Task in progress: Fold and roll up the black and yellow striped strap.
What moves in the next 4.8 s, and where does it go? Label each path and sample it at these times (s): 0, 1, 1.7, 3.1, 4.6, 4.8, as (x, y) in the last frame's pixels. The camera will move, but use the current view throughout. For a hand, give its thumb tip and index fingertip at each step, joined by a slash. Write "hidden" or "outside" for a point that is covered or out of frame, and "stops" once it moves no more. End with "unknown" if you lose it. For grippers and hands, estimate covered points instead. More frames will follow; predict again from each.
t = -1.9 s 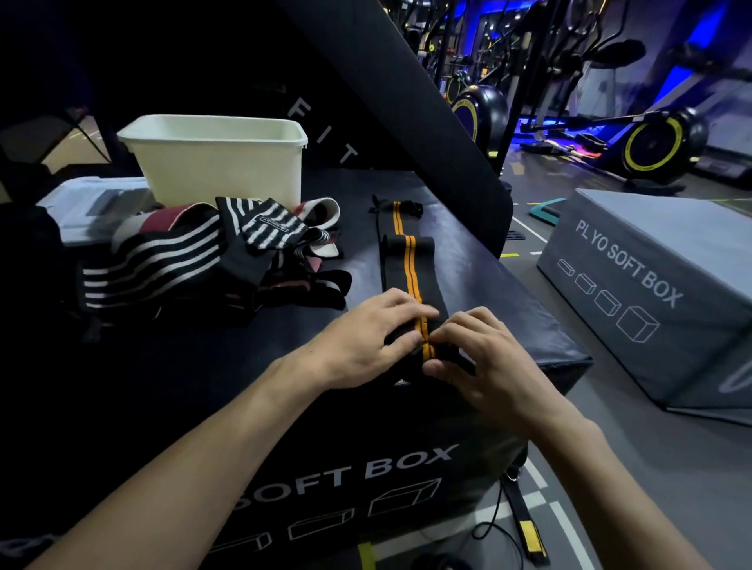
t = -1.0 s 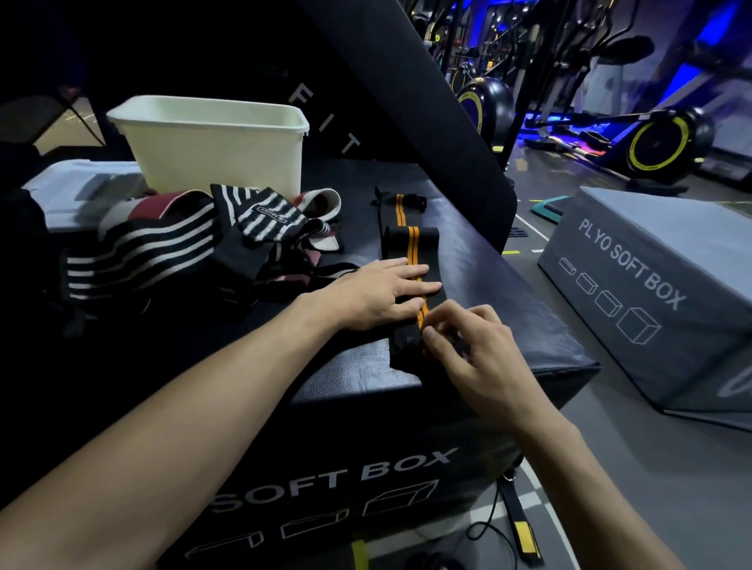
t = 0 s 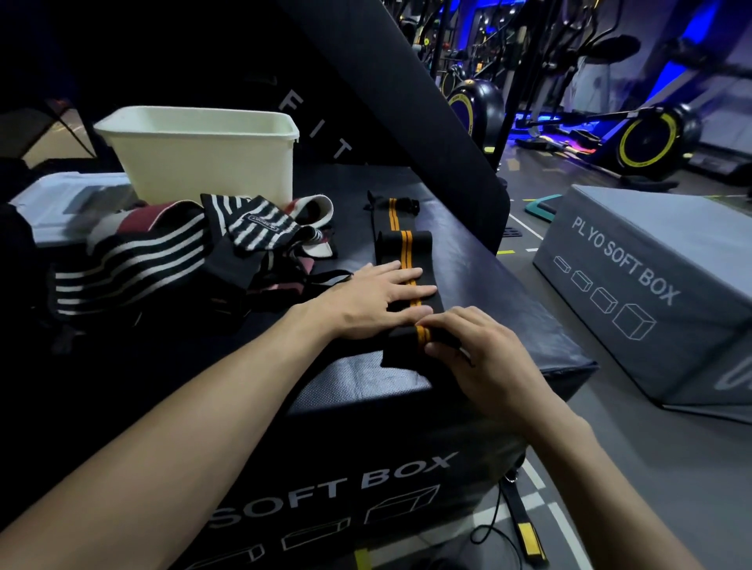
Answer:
black strap with orange-yellow stripes: (409, 266) (417, 295) (417, 296) (416, 289) (413, 274) (415, 275)
left hand: (427, 310)/(435, 287) (404, 278)/(403, 274) (389, 274)/(405, 276) (435, 307)/(419, 270) (430, 300)/(431, 286) (432, 301)/(432, 287)
right hand: (428, 346)/(422, 325) (437, 351)/(425, 343) (438, 367)/(427, 353) (416, 359)/(416, 332) (406, 324)/(408, 325) (416, 362)/(418, 309)

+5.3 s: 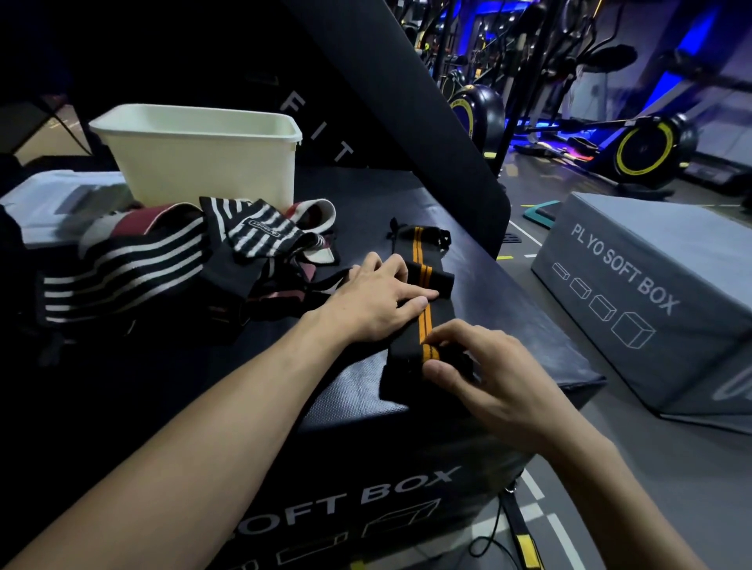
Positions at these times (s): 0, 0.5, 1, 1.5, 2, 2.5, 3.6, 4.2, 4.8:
black strap with orange-yellow stripes: (425, 311) (425, 311) (426, 312) (427, 299) (422, 299) (416, 295) (428, 295) (423, 296) (420, 296)
left hand: (429, 295)/(438, 290) (429, 296)/(440, 289) (428, 295)/(441, 288) (437, 260)/(416, 271) (426, 240)/(425, 220) (416, 211)/(412, 208) (408, 289)/(421, 283) (412, 318)/(405, 322) (405, 300)/(393, 326)
right hand: (425, 364)/(425, 348) (428, 327)/(424, 346) (417, 347)/(430, 336) (436, 345)/(429, 317) (434, 327)/(425, 312) (433, 325)/(423, 311) (443, 337)/(432, 326) (445, 312)/(428, 323) (426, 350)/(428, 307)

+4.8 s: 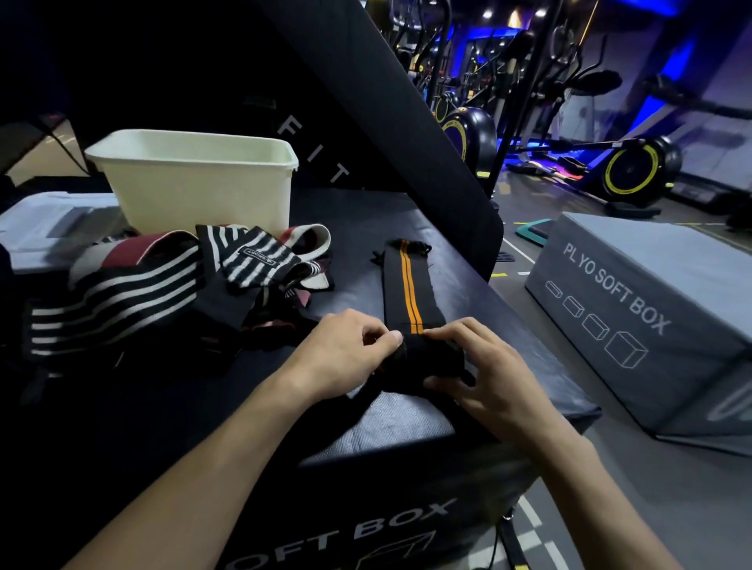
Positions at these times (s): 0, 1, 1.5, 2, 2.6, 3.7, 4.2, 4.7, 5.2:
left hand: (400, 331)/(388, 357) (417, 343)/(439, 346) (426, 344)/(431, 347) (421, 365)/(422, 325) (418, 375)/(425, 334) (414, 357)/(418, 326) (407, 356)/(408, 317) (404, 349)/(409, 321) (406, 336)/(403, 325)
right hand: (422, 383)/(423, 338) (435, 361)/(431, 375) (428, 361)/(426, 352) (427, 354)/(422, 335) (432, 333)/(426, 362) (424, 357)/(428, 317) (433, 355)/(424, 334) (442, 330)/(441, 363) (415, 383)/(429, 332)

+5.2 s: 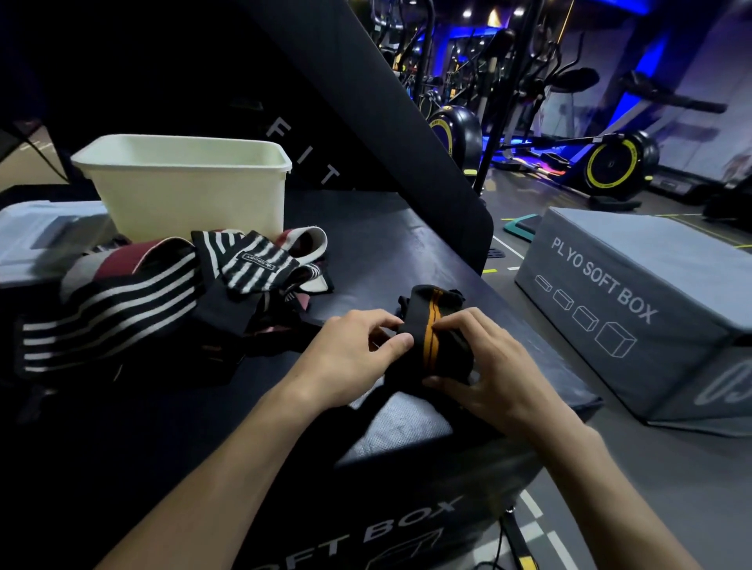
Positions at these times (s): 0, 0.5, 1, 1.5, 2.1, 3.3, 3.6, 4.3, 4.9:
black strap with orange-yellow stripes: (430, 335) (429, 330) (428, 340) (432, 341) (434, 347) (406, 337) (405, 340) (401, 333) (390, 331)
left hand: (410, 336)/(406, 325) (407, 351)/(400, 338) (415, 350)/(403, 334) (422, 360)/(428, 322) (417, 383)/(435, 317) (421, 372)/(419, 317) (421, 382)/(417, 315) (417, 379)/(401, 304) (410, 363)/(394, 309)
right hand: (421, 382)/(433, 331) (433, 337)/(440, 341) (437, 324)/(452, 355) (428, 359)/(435, 329) (431, 369)/(437, 338) (429, 351)/(425, 322) (424, 359)/(435, 335) (402, 350)/(413, 340) (437, 338)/(442, 301)

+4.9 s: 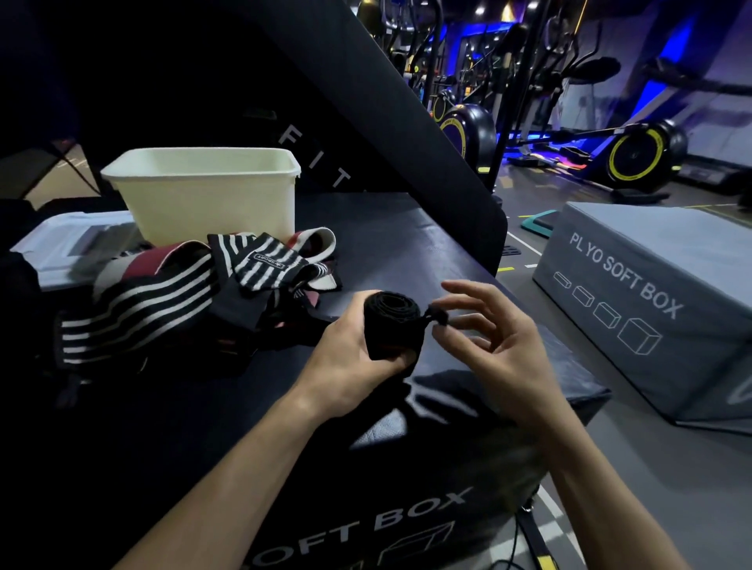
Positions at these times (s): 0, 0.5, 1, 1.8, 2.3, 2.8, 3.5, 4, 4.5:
black strap with orange-yellow stripes: (392, 324) (395, 325) (395, 326) (395, 326) (411, 348) (413, 362) (421, 354) (415, 350) (409, 351)
left hand: (413, 354)/(397, 304) (406, 359)/(398, 309) (417, 361)/(400, 308) (413, 358)/(401, 309) (414, 390)/(421, 331) (414, 407)/(426, 335) (446, 397)/(427, 333) (432, 391)/(411, 328) (407, 378)/(402, 330)
right hand: (436, 329)/(441, 294) (442, 329)/(454, 331) (415, 346)/(444, 332) (453, 340)/(456, 324) (462, 328)/(443, 304) (452, 332)/(426, 307) (446, 339)/(439, 315) (448, 371)/(425, 337) (445, 362)/(421, 336)

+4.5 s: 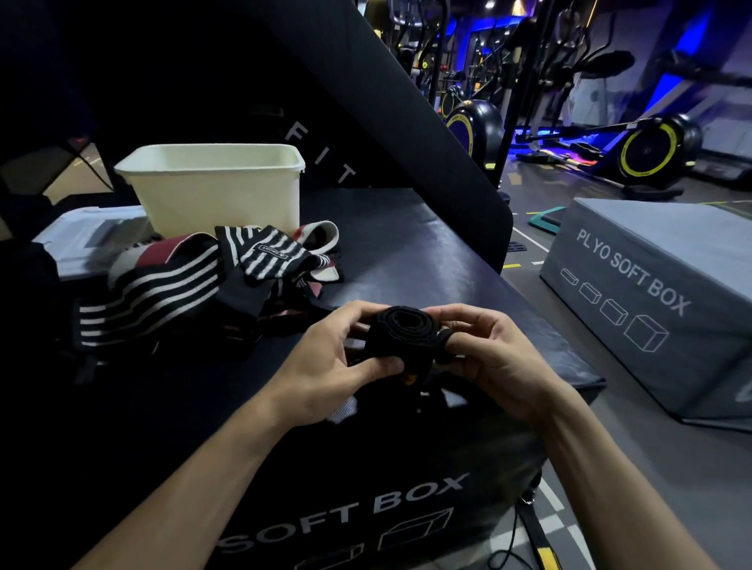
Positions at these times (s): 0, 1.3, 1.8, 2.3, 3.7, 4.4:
black strap with orange-yellow stripes: (405, 337) (390, 329) (393, 327) (391, 325) (395, 320) (393, 314)
left hand: (402, 362)/(399, 317) (413, 356)/(398, 313) (423, 353)/(396, 311) (432, 352)/(390, 304) (393, 355)/(384, 305) (415, 342)/(386, 301)
right hand: (440, 348)/(417, 323) (427, 295)/(422, 290) (418, 308)/(418, 272) (419, 313)/(425, 273) (408, 335)/(408, 265) (407, 339)/(411, 287)

